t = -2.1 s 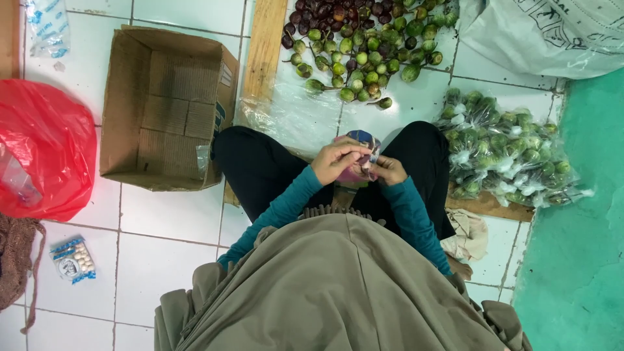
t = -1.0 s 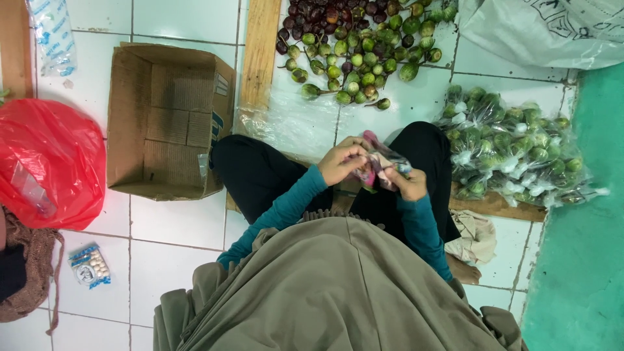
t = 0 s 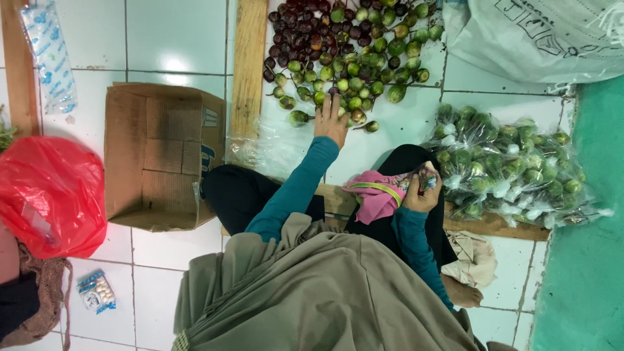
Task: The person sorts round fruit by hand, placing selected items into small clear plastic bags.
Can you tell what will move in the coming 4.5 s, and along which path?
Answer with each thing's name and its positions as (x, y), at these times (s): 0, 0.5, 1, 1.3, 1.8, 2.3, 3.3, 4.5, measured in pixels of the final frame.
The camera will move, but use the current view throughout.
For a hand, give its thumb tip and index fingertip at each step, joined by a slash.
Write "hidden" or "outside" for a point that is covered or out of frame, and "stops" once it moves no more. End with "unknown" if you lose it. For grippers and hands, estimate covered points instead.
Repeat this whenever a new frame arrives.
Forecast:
pink patterned cloth: (378, 194) (381, 191) (380, 189) (380, 184) (300, 190) (290, 185) (291, 193) (302, 183)
round pale green fruit: hidden hidden (317, 117) (282, 139) (277, 175) (269, 176) (276, 173) (266, 190)
left hand: (345, 127)/(346, 117) (349, 124)/(342, 113) (323, 127)/(309, 116) (291, 150)/(275, 132) (282, 182)/(272, 167) (276, 181)/(264, 167) (268, 174)/(278, 170) (258, 195)/(258, 172)
right hand: (416, 175)/(430, 170) (417, 172)/(422, 169) (415, 166)/(420, 163) (414, 161)/(416, 164) (300, 192)/(298, 181) (278, 183)/(293, 187) (274, 201)/(286, 208) (307, 174)/(314, 173)

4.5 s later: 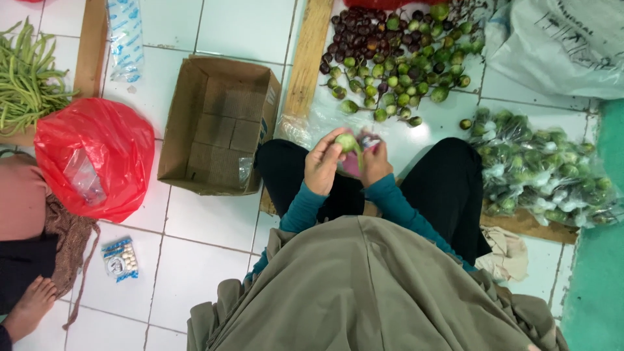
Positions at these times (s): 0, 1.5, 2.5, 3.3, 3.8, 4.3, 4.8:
pink patterned cloth: (359, 157) (362, 160) (369, 162) (360, 169) (360, 168) (360, 171) (374, 150)
round pale green fruit: (345, 142) (357, 150) (346, 145) (352, 150) (351, 154) (349, 153) (344, 152)
left hand: (339, 145)/(340, 126) (360, 156)/(351, 130) (349, 152)/(341, 133) (355, 157)/(348, 141) (355, 159)/(351, 142) (356, 160)/(343, 134) (348, 153)/(335, 135)
right hand: (367, 148)/(371, 149) (365, 155)/(365, 135) (353, 166)/(354, 164) (360, 149)/(359, 158) (354, 147)/(357, 154) (356, 148)/(363, 161) (359, 149)/(356, 147)

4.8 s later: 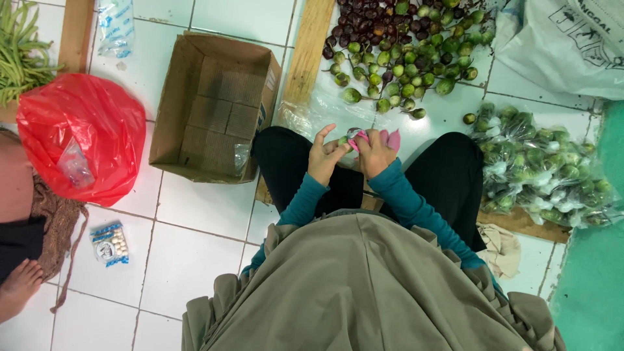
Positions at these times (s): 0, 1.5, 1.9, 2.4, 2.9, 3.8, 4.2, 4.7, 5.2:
pink patterned cloth: (375, 142) (361, 151) (356, 141) (358, 146) (362, 146) (361, 149) (348, 156) (355, 139) (352, 138)
round pale green fruit: (344, 142) (337, 137) (344, 140) (341, 131) (343, 130) (336, 130) (336, 134) (347, 137) (343, 134)
left hand: (348, 145)/(336, 125) (342, 143)/(334, 125) (352, 147)/(342, 127) (343, 137)/(338, 123) (342, 133)/(340, 120) (330, 132)/(332, 119) (335, 136)/(334, 119) (341, 138)/(338, 116) (339, 132)/(346, 130)
right hand: (360, 141)/(358, 139) (354, 157)/(349, 146) (357, 151)/(354, 138) (354, 151)/(348, 137) (352, 151)/(353, 137) (361, 152)/(360, 148) (355, 154)/(353, 148) (363, 139)/(360, 131) (351, 145)/(356, 125)

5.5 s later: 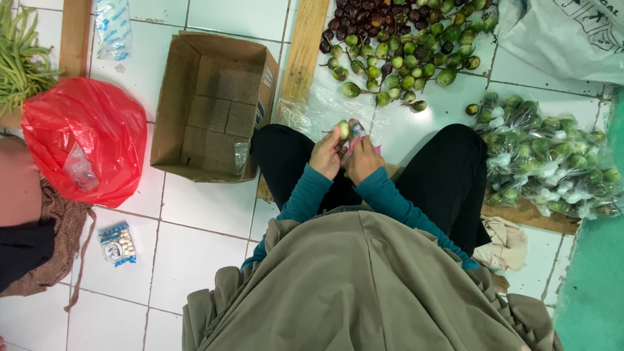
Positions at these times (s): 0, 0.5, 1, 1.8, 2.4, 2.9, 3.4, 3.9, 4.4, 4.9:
pink patterned cloth: (358, 140) (381, 167) (387, 172) (412, 180) (398, 156) (379, 150) (381, 165) (383, 168) (375, 156) (376, 148)
round pale green fruit: (342, 130) hidden hidden (426, 168) (380, 142) (372, 132) (366, 125) hidden hidden hidden
small clear plastic bag: hidden hidden hidden (341, 126) (353, 130) (355, 140) (337, 124) (345, 122) (357, 132) (351, 128)
left hand: (340, 125)/(346, 128) (385, 153)/(381, 159) (381, 173)/(378, 136) (355, 137)/(368, 125) (358, 121)/(362, 116) (361, 133)/(364, 130) (367, 140)/(367, 133) (368, 132)/(365, 132) (358, 120)/(358, 122) (347, 113)/(347, 111)
right hand: (353, 153)/(355, 137) (386, 165)/(388, 150) (381, 164)/(388, 165) (443, 161)/(438, 160) (389, 149)/(397, 141) (373, 137)/(388, 148) (390, 155)/(396, 159) (393, 154)/(399, 160) (368, 138)/(379, 146) (370, 130)/(377, 138)

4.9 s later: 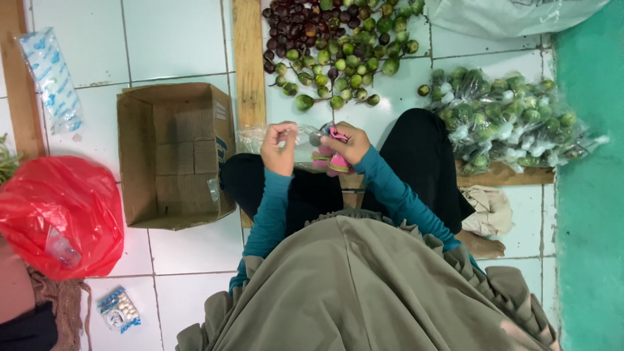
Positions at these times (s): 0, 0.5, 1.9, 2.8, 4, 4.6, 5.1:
pink patterned cloth: (333, 153) (386, 127) (336, 178) (333, 161) stops
round brownish-green fruit: (423, 90) hidden hidden (324, 143) (324, 139) (324, 141) (328, 141)
small clear plastic bag: (306, 139) (274, 124) (261, 111) stops
left hand: (294, 129)/(293, 127) (261, 118)/(258, 122) (322, 153)/(327, 145) (316, 152)/(298, 134) (311, 153)/(293, 135) (314, 154)/(307, 138) (313, 155)/(301, 135)
right hand: (322, 138)/(332, 144) (410, 96)/(414, 98) (326, 162)/(330, 150) (333, 166)/(327, 149) (332, 158)/(326, 143) (327, 162)/(319, 144) (333, 160)/(326, 148)

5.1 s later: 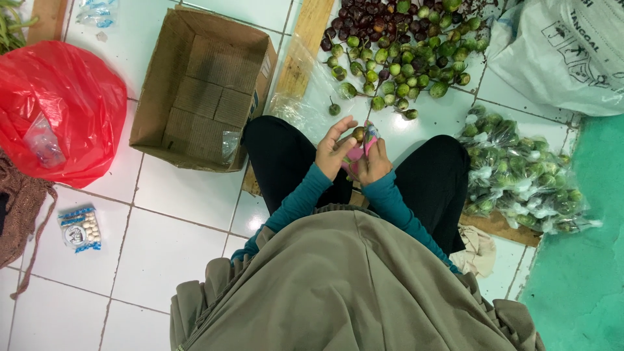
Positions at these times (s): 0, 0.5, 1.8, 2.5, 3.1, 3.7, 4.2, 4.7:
round brownish-green fruit: (359, 134) (364, 143) (352, 143) (357, 144) (354, 140) (344, 141) (349, 143) (349, 137)
left hand: (354, 138)/(349, 115) (366, 149)/(366, 127) (354, 152)/(343, 110) (355, 151)/(339, 114) (353, 145)/(352, 120) (347, 141)/(351, 127) (346, 138)/(354, 138) (343, 127)/(353, 139)
right hand: (364, 152)/(363, 137) (368, 145)/(365, 133) (368, 159)/(364, 159) (371, 153)/(361, 148) (365, 151)/(360, 138) (363, 152)/(358, 151) (361, 148)/(352, 142) (359, 149)/(359, 151)

